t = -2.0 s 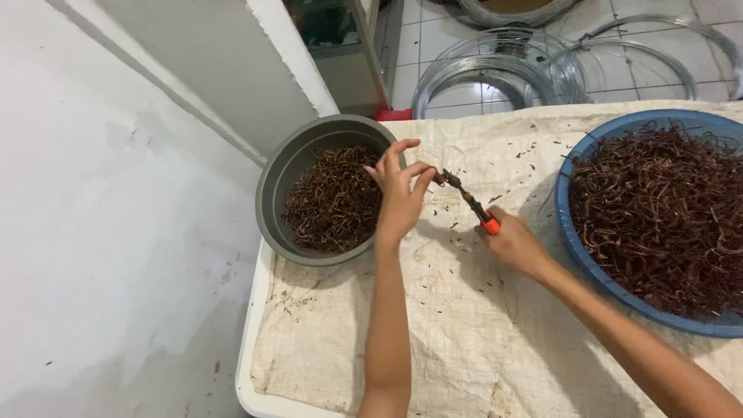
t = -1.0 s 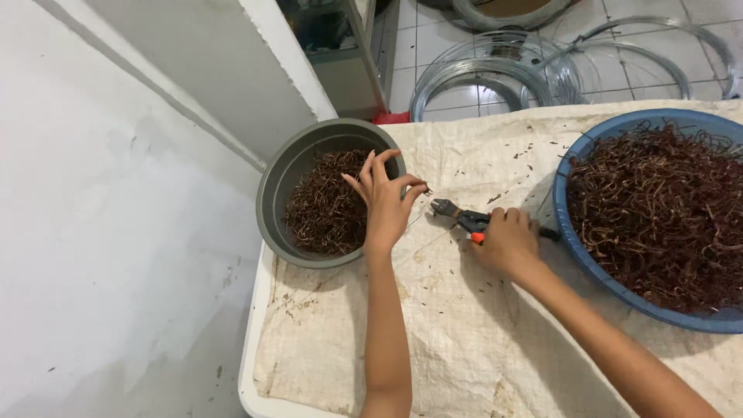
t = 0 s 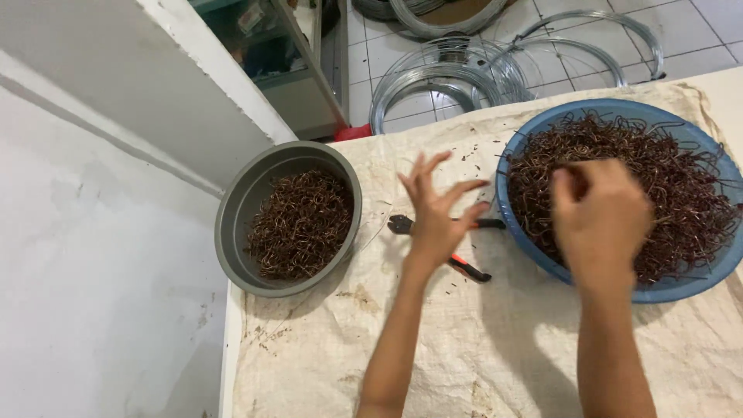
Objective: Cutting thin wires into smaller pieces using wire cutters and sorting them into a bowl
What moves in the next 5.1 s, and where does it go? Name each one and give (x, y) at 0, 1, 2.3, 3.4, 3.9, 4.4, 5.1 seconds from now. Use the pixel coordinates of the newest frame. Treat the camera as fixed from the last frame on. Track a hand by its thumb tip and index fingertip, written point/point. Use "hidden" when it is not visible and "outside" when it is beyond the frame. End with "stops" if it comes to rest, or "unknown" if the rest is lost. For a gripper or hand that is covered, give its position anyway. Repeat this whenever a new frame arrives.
left hand: (491, 204)/(485, 184) (334, 229)/(312, 207) (307, 234)/(299, 229) (295, 229)/(289, 232) stops
right hand: (560, 173)/(573, 171) (421, 208)/(445, 160) (309, 229)/(313, 221) (306, 235)/(305, 228) (299, 217)/(302, 218) (297, 223)/(293, 213) (297, 221)/(299, 220)

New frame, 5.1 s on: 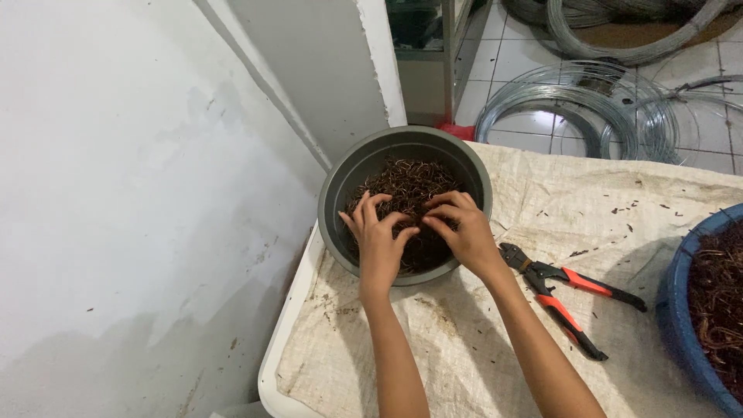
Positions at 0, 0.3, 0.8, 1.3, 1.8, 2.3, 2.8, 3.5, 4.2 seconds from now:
orange and black wire cutters: (550, 280) (550, 280) (550, 280) (550, 280) (550, 280) (552, 285) (553, 282) (564, 271) (552, 272)
small twisted rusty wire piece: hidden hidden (446, 198) (454, 200) (507, 234) (553, 251) (563, 259) (530, 247) (522, 241)
left hand: (420, 227)/(409, 223) (404, 218)/(393, 220) (397, 212)/(391, 225) (417, 217)/(407, 213) (504, 239)/(490, 240) (545, 267)/(542, 263) (558, 266)/(551, 264) (522, 249)/(516, 250) (512, 243)/(506, 243)
right hand: (424, 219)/(425, 218) (430, 208)/(436, 212) (450, 196)/(448, 201) (463, 189)/(455, 197) (525, 225)/(516, 231) (550, 327)/(593, 272) (570, 290)/(588, 271) (574, 310)/(577, 309) (549, 299)/(556, 298)

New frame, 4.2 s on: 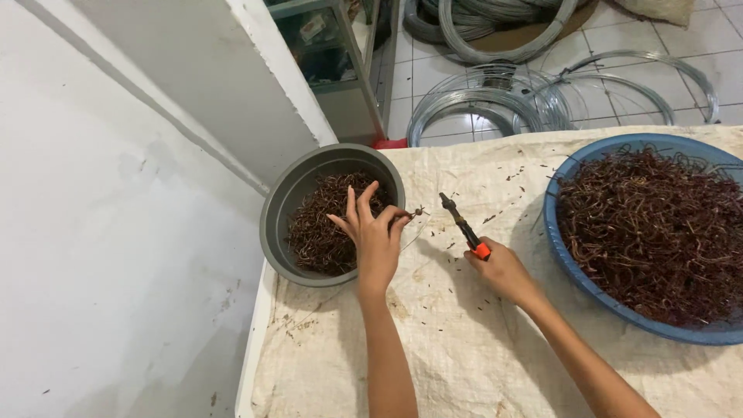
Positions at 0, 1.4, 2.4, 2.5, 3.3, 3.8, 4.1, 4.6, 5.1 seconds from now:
small twisted rusty wire piece: (417, 212) (426, 215) (432, 201) (433, 200) (439, 204) (435, 205) stops
left hand: (409, 216)/(406, 217) (425, 211)/(420, 213) (439, 192)/(427, 201) (439, 190)/(429, 201) (450, 193)/(437, 210) (443, 195)/(433, 211) (441, 196)/(431, 202) (438, 196)/(430, 202) (436, 195)/(426, 206)

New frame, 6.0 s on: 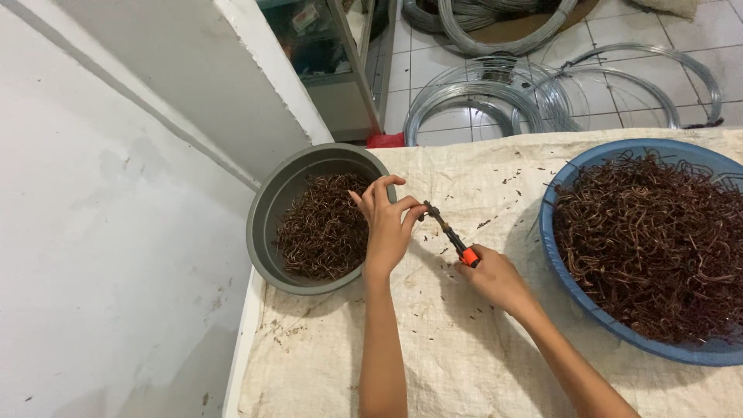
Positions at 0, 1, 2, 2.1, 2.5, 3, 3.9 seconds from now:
orange and black wire cutters: (462, 250) (459, 250) (459, 250) (459, 252) (463, 250) (492, 254) (471, 265)
small twisted rusty wire piece: (424, 212) (419, 217) (424, 215) (424, 216) (427, 216) (454, 229) (428, 234)
left hand: (430, 206)/(419, 214) (422, 210)/(413, 220) (428, 204)/(419, 220) (429, 206)/(420, 220) (435, 207)/(425, 218) (459, 234)/(447, 234) (427, 236)/(419, 234)
right hand: (457, 266)/(462, 259) (454, 270)/(460, 260) (455, 273)/(462, 268) (456, 274)/(462, 268) (466, 274)/(465, 266) (496, 271)/(495, 258) (449, 281)/(476, 255)

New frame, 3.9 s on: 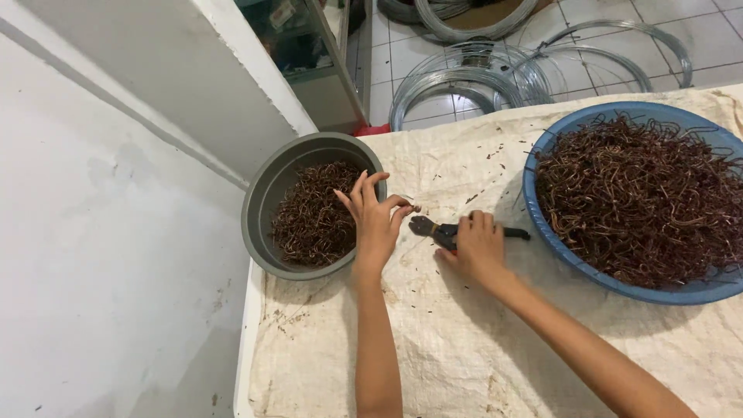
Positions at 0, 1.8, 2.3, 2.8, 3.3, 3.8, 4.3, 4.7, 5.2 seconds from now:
small twisted rusty wire piece: hidden hidden hidden hidden hidden (306, 219) (311, 209) (374, 193) (409, 193)
left hand: (414, 209)/(407, 208) (316, 221)/(308, 217) (309, 226)/(297, 220) (315, 232)/(297, 223) (304, 223)/(296, 223) (301, 219)/(297, 218) (304, 208)/(298, 209) (372, 195)/(361, 191) (416, 196)/(406, 195)
right hand: (440, 254)/(463, 227) (353, 207)/(353, 203) (331, 215)/(322, 202) (326, 218)/(318, 208) (316, 220)/(315, 215) (315, 219)/(314, 215) (325, 213)/(323, 205) (388, 202)/(388, 199) (425, 206)/(428, 190)

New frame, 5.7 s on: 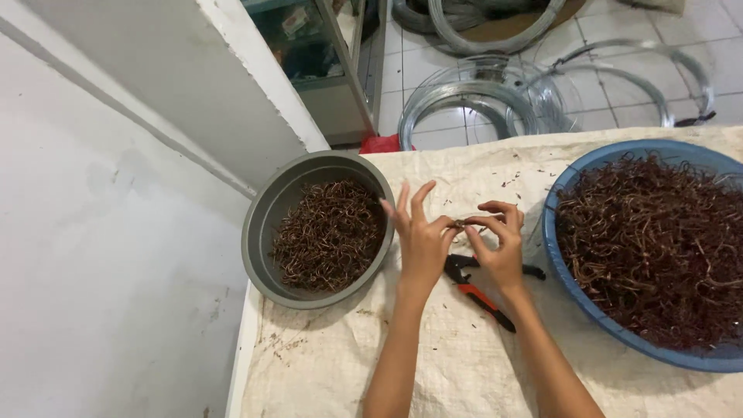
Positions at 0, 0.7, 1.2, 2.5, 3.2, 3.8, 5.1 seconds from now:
orange and black wire cutters: (470, 273) (470, 273) (470, 273) (470, 273) (470, 273) (470, 273) (485, 251)
small twisted rusty wire piece: (459, 224) (466, 224) (471, 226) (467, 229) (465, 222) (447, 209) (430, 208)
left hand: (461, 231)/(453, 228) (464, 231)/(458, 227) (469, 232)/(462, 230) (466, 231)/(459, 234) (459, 229)/(452, 226) (440, 216)/(434, 220) (431, 216)/(422, 219)
right hand: (465, 226)/(466, 221) (469, 228)/(471, 220) (472, 233)/(471, 224) (473, 231)/(466, 228) (474, 223)/(470, 218) (456, 246)/(461, 224) (483, 277)/(478, 247)

